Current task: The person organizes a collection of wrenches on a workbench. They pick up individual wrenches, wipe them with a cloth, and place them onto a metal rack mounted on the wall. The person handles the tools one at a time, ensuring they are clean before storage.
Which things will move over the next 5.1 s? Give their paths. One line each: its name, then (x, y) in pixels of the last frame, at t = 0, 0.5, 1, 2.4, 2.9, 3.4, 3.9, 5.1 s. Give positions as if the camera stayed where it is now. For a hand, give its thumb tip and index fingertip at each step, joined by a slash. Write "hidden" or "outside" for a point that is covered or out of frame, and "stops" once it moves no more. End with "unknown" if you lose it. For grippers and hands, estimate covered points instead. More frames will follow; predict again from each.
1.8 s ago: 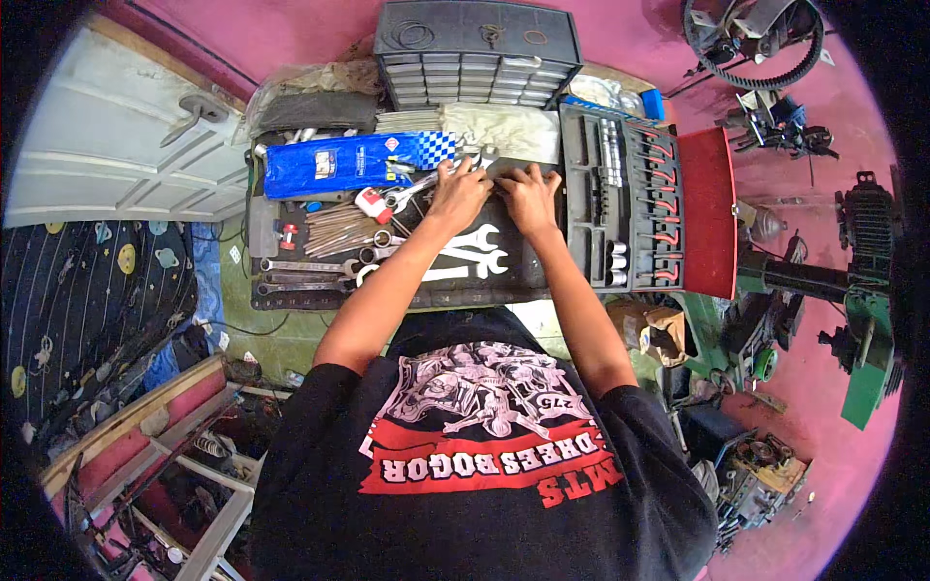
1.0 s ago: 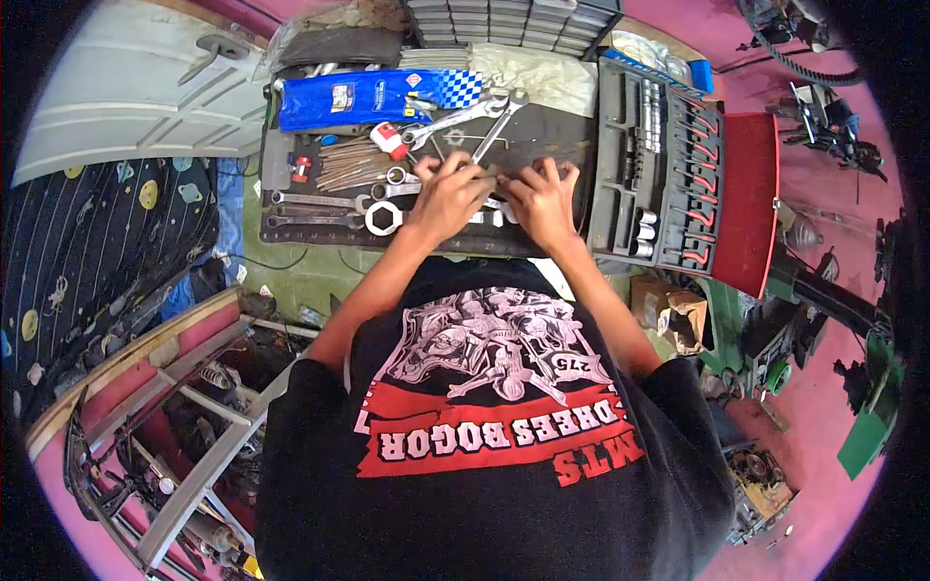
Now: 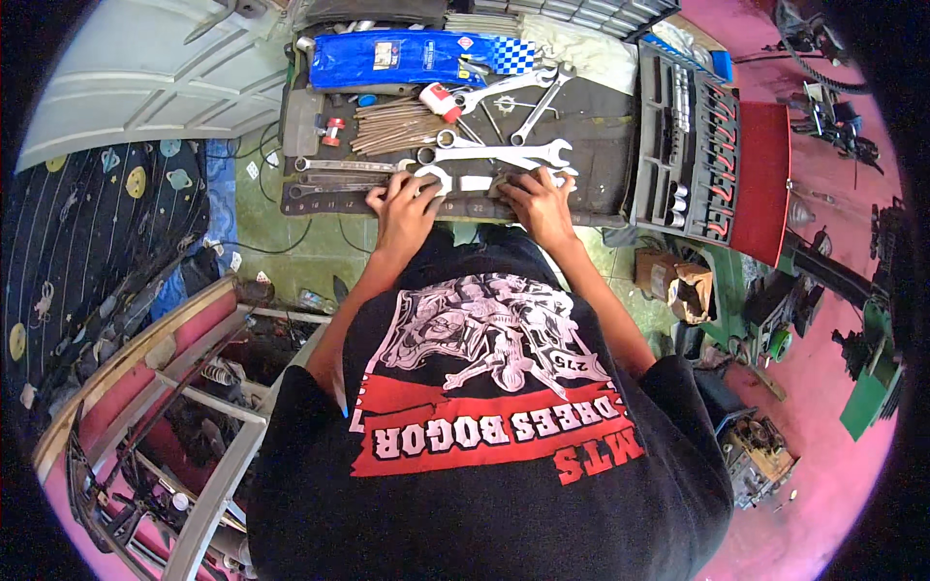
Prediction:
small dark cleaning cloth: (497, 187) (465, 181) (430, 179) (437, 197) (426, 183) (425, 182) (422, 176) (435, 197)
left hand: (438, 201)/(439, 190) (418, 201)/(420, 194) stops
right hand: (513, 202)/(503, 188) (482, 193)/(466, 182) (441, 183)/(430, 175) (454, 204)/(438, 198) (437, 187)/(431, 175) (436, 194)/(428, 175) (437, 185)/(423, 175) (452, 205)/(436, 197)

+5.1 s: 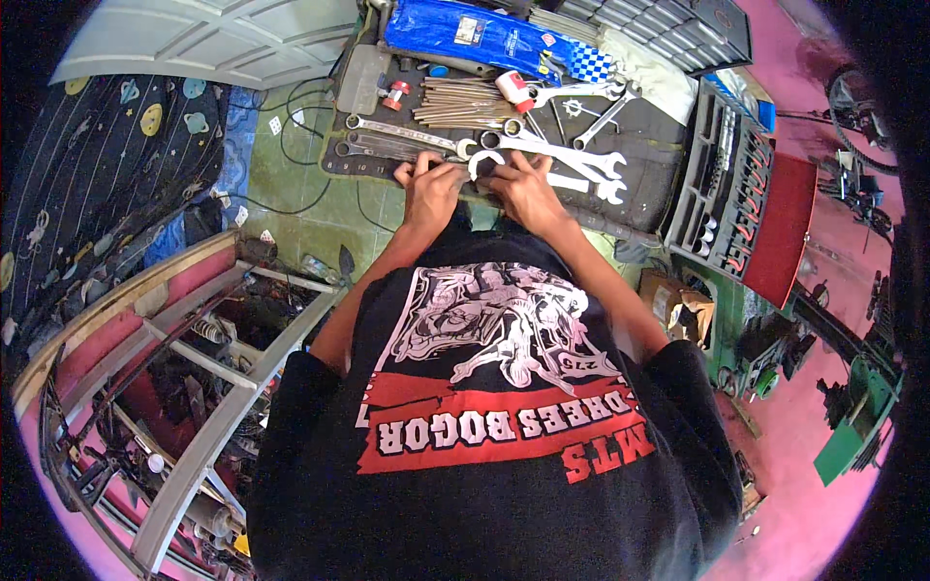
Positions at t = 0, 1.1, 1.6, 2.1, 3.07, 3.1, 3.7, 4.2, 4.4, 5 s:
small dark cleaning cloth: (484, 183) (489, 173) (504, 172) (503, 176) (503, 177) (499, 176) (494, 161) (530, 189) (509, 181) (514, 180)
left hand: (460, 181)/(466, 174) (472, 183)/(476, 175) (469, 182)/(473, 177) (463, 181)/(463, 174) (462, 180)/(467, 175) (462, 181)/(467, 175) (463, 180)/(469, 173) (474, 183)/(480, 176) (492, 183)/(494, 178) (492, 180)/(497, 173)
right hand: (500, 194)/(485, 183) (509, 189)/(496, 174) (516, 182)/(504, 174) (523, 187)/(504, 180) (523, 184)/(506, 179) (520, 183)/(503, 179) (508, 169)/(495, 164) (547, 201)/(533, 189) (524, 190)/(510, 178) (529, 189)/(515, 177)

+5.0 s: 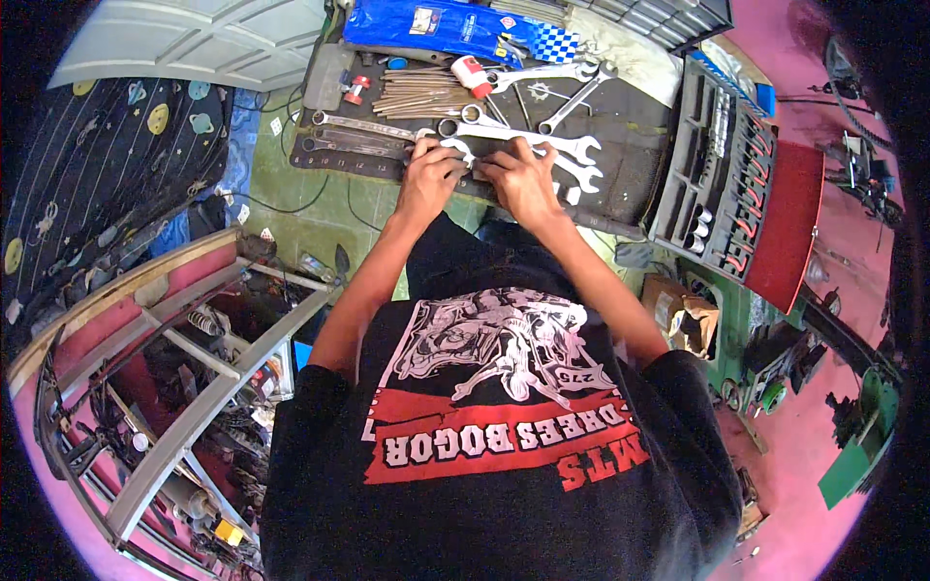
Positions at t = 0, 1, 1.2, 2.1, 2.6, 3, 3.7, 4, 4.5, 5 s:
small dark cleaning cloth: (481, 170) (501, 176) (483, 170) (518, 179) (515, 178) (532, 184) (508, 171) (529, 174) (525, 172) (550, 175)
right hand: (498, 178)/(482, 166) (514, 189)/(500, 174) (502, 182)/(490, 171) (529, 194)/(520, 181) (527, 195)/(518, 182) (540, 194)/(534, 184) (523, 183)/(512, 173) (540, 186)/(532, 175) (542, 185)/(530, 171) (565, 192)/(555, 175)

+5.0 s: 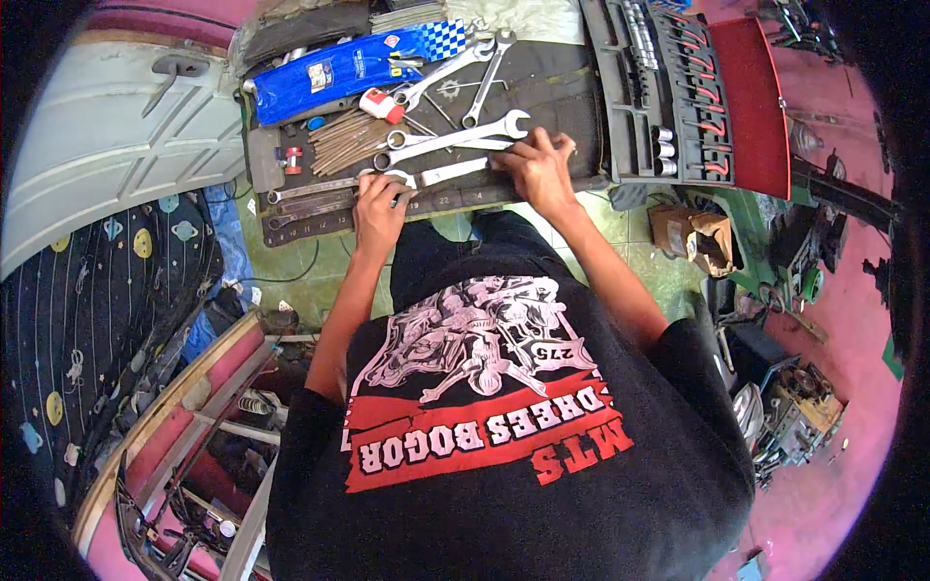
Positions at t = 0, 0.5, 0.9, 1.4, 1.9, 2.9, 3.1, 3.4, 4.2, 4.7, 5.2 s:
flat silver wrench with large octagonal ring: (448, 173) (449, 172) (447, 172) (447, 173) (452, 171) (459, 175) (458, 174) (455, 180) (445, 174) (429, 171) (425, 172)
small dark cleaning cloth: (497, 161) (511, 163) (516, 163) (471, 168) (520, 153) (530, 165) (527, 162) (527, 171) (524, 170) (499, 168) (408, 176)
left hand: (410, 193)/(407, 190) (408, 194)/(405, 191) (412, 193)/(409, 189) (420, 192)/(419, 182) (417, 200)/(416, 187) (426, 190)/(429, 190) (432, 195)/(436, 189) (431, 200)/(436, 187) (412, 195)/(404, 188) (393, 198)/(383, 188) (386, 194)/(376, 186)
right hand: (517, 171)/(501, 159) (528, 169)/(512, 156) (528, 168)/(519, 157) (485, 176)/(470, 163) (534, 160)/(521, 148) (540, 174)/(528, 162) (541, 168)/(525, 158) (538, 179)/(525, 165) (527, 182)/(523, 167) (503, 177)/(496, 165) (426, 188)/(412, 174)

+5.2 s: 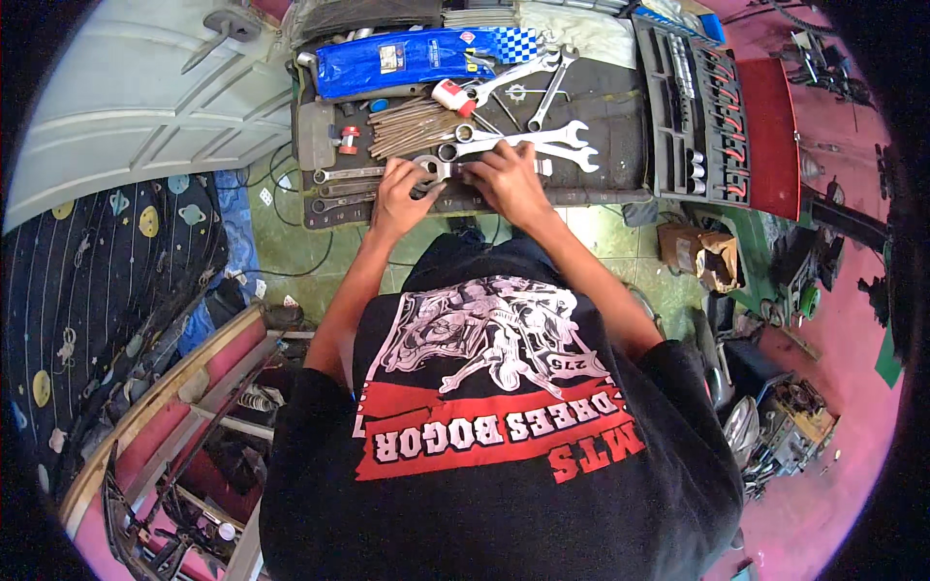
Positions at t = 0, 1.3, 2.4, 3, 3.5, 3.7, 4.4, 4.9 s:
small dark cleaning cloth: (465, 171) (417, 170) (444, 173) (453, 156) (466, 163) stops
left hand: (440, 187)/(431, 177) (431, 193)/(415, 187) (432, 190)/(421, 176) (447, 190)/(433, 181) (447, 187)/(428, 181) (442, 187)/(426, 183) (441, 186)/(426, 179) (447, 184)/(435, 180)
right hand: (481, 185)/(469, 170) (433, 166)/(421, 161) (465, 180)/(447, 175) (474, 161)/(458, 150) (478, 167)/(470, 159) (486, 167)/(480, 160) (479, 172)/(466, 165) (485, 170)/(474, 163)

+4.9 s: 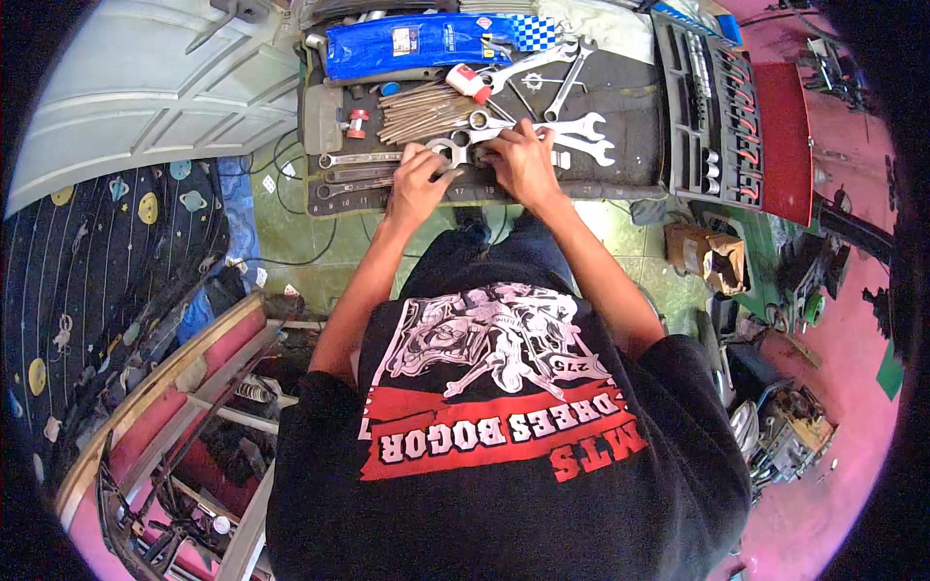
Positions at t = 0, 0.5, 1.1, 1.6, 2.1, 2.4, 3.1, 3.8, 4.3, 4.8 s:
small dark cleaning cloth: (482, 153) (473, 152) (476, 154) (466, 152) (455, 157) (458, 149) (466, 155) (459, 153) (463, 152) (465, 145)
left hand: (457, 173)/(446, 168) (453, 174)/(442, 167) (452, 174)/(440, 167) (453, 174)/(443, 158) (450, 174)/(444, 159) (450, 175)/(442, 161) (450, 174)/(445, 158) (449, 173)/(443, 151) stops
right hand: (497, 160)/(487, 152) (488, 160)/(479, 153) (489, 161)/(478, 151) (481, 158)/(468, 148) (468, 160)/(459, 152) (470, 153)/(458, 142) (473, 157)/(465, 150) stops

